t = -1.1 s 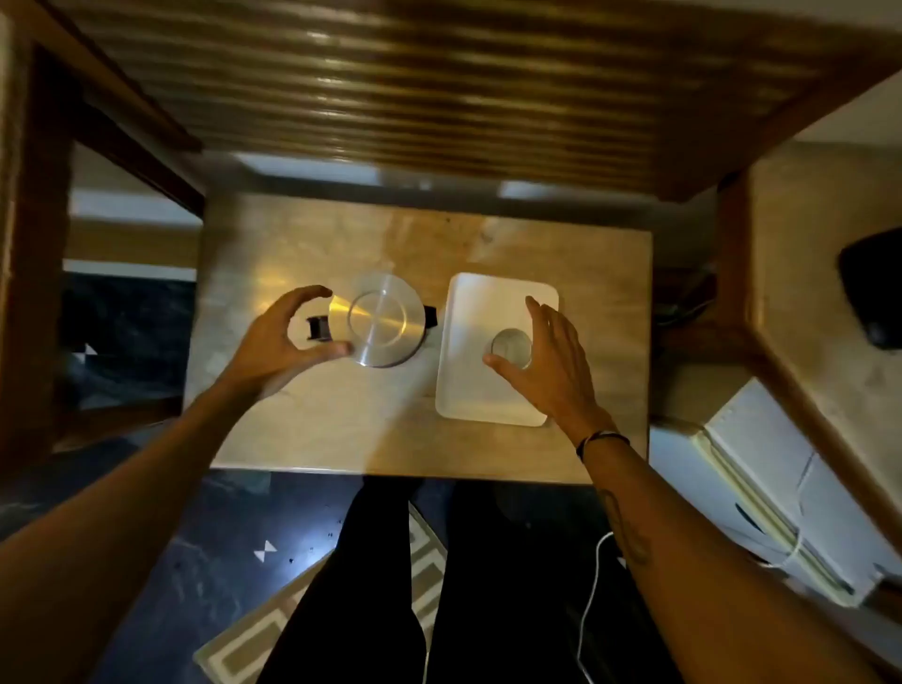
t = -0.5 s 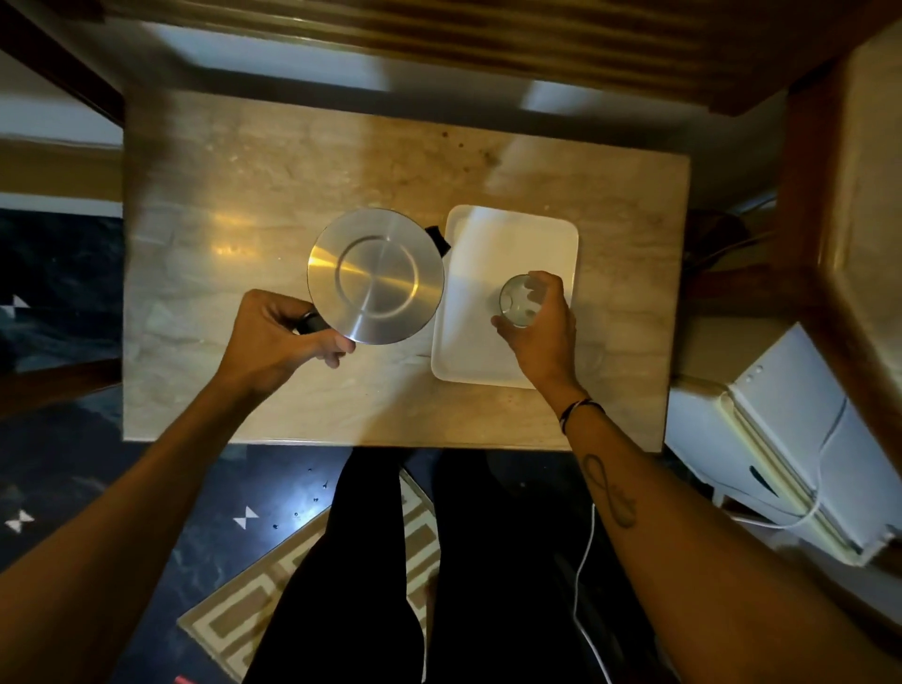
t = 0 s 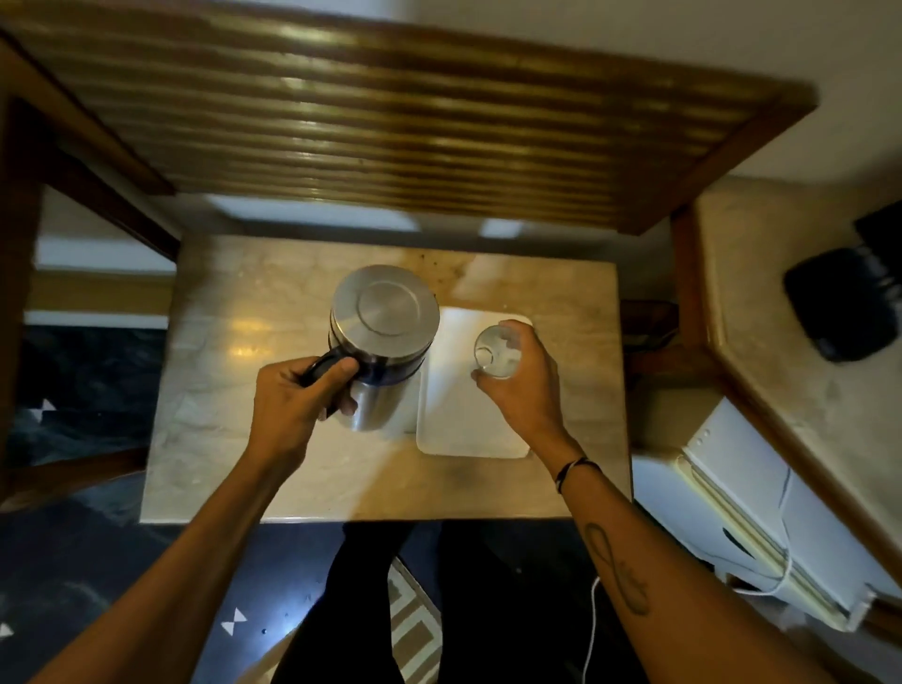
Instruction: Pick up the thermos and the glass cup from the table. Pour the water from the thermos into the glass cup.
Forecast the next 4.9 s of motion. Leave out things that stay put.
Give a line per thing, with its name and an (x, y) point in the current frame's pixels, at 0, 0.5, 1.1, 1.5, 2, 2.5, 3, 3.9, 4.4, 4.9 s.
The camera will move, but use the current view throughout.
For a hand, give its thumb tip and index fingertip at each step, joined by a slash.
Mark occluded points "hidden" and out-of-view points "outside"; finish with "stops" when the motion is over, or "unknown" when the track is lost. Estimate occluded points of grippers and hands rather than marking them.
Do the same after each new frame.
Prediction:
clear glass cup: (496, 353) outside hidden hidden hidden hidden hidden hidden hidden hidden
right hand: (474, 374)/(501, 326) outside unknown

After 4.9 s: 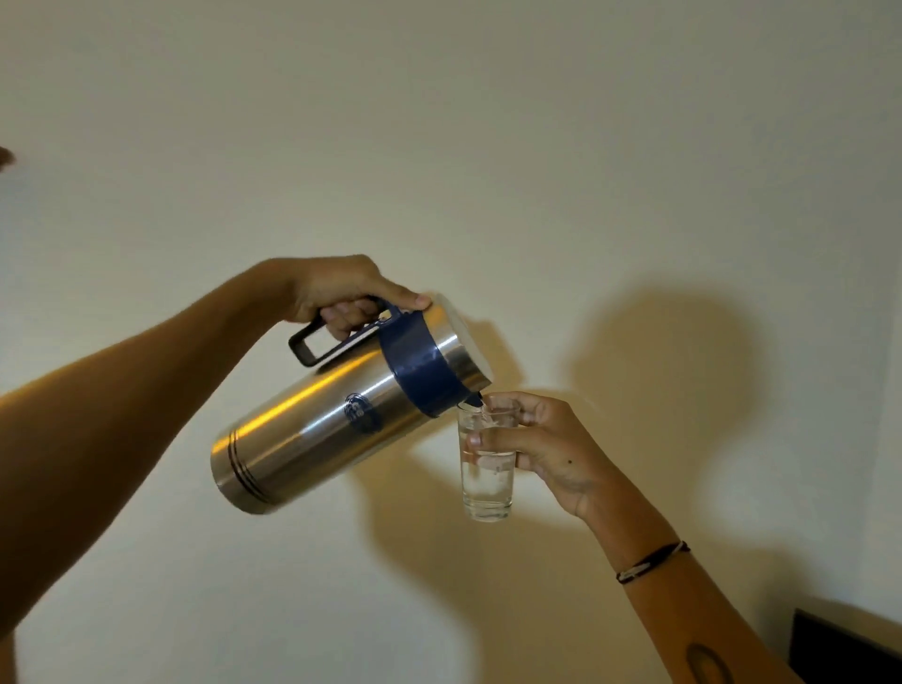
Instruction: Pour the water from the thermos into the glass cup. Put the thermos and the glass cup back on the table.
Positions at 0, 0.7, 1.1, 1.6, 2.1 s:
steel thermos with blue band: (351, 409) (361, 467) (345, 541) outside outside
clear glass cup: (488, 461) (498, 459) (483, 522) outside outside
left hand: (428, 311)/(363, 314) (314, 341)/(271, 390) (287, 457)/(284, 492) outside outside
right hand: (474, 446)/(478, 409) (479, 455)/(483, 414) (468, 536)/(475, 481) outside outside

